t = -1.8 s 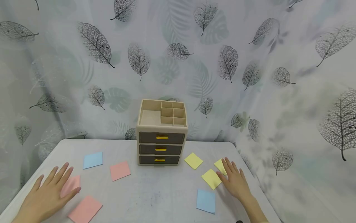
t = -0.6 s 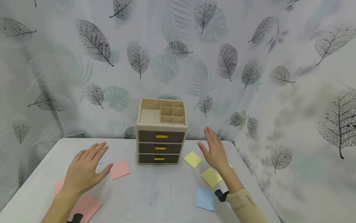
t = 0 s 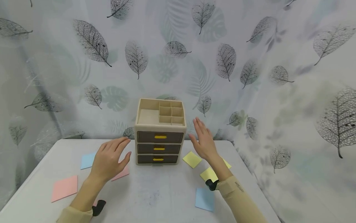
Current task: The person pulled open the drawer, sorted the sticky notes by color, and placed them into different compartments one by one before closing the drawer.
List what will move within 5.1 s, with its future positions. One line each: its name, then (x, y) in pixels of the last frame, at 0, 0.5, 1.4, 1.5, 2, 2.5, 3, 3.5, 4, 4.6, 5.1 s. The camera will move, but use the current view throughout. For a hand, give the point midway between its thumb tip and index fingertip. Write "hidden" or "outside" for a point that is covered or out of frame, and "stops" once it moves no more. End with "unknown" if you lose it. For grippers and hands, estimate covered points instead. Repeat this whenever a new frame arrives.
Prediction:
translucent gray drawer with gold handle: (160, 137) (160, 137) (161, 137) (161, 137) (161, 137) (161, 140) (161, 144) (160, 150) (161, 153) stops
left hand: (130, 146) (152, 139) (162, 137) (162, 137) (162, 137) (162, 141) (163, 147) (163, 154) (164, 158) (164, 161) (162, 161)
right hand: (193, 127) (187, 120) (182, 115) stops

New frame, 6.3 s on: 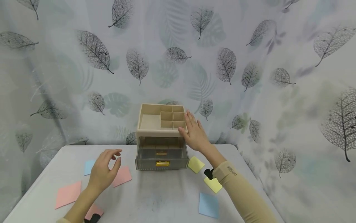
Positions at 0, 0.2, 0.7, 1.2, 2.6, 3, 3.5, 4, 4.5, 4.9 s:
pink sticky note pad: (122, 177) (122, 177) (122, 177) (121, 175) (122, 176) (123, 175) (122, 173) (119, 157) (121, 148) (124, 142)
left hand: (122, 155) (122, 158) (119, 168) (120, 175) (120, 171) (119, 169) (120, 166) (114, 150) (113, 142) (117, 136)

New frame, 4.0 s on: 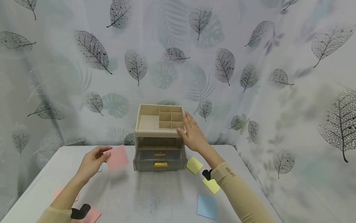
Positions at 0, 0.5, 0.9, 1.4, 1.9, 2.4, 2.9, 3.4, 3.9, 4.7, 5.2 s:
pink sticky note pad: (116, 158) (117, 149) (121, 142) (136, 140) (152, 141) (165, 148) (173, 154) (173, 157) stops
left hand: (112, 150) (111, 142) (115, 137) (131, 134) (148, 135) (162, 140) (172, 146) (172, 149) (171, 151) stops

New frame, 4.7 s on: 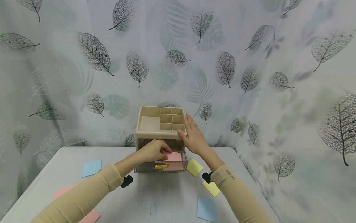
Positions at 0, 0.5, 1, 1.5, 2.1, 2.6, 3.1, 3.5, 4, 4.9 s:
pink sticky note pad: (91, 217) (91, 217) (91, 217) (91, 217) (91, 217) (91, 217) (91, 217) (86, 211) (86, 211) (87, 214)
left hand: (170, 156) (170, 154) (168, 148) (152, 146) (120, 162) (104, 189) (91, 212) (90, 213) (89, 214) (85, 217)

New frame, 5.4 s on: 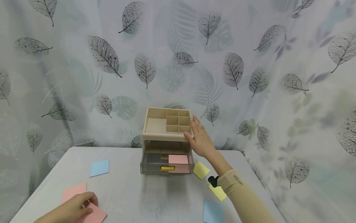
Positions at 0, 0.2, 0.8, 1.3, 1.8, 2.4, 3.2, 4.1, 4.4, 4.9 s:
pink sticky note pad: (94, 214) (93, 214) (95, 211) (107, 197) (113, 179) (119, 159) (136, 141) (155, 148) (157, 153) (158, 160)
left hand: (96, 208) (96, 206) (96, 200) (105, 185) (109, 170) (112, 153) (128, 135) (150, 141) (154, 146) (156, 153)

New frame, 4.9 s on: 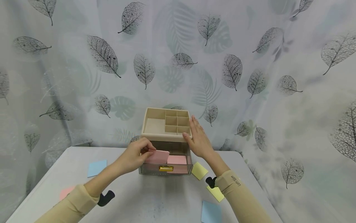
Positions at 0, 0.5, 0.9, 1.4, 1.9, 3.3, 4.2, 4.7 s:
left hand: (155, 153) (156, 155) (155, 154) (156, 153) (155, 156) (135, 141) (87, 163) (75, 181)

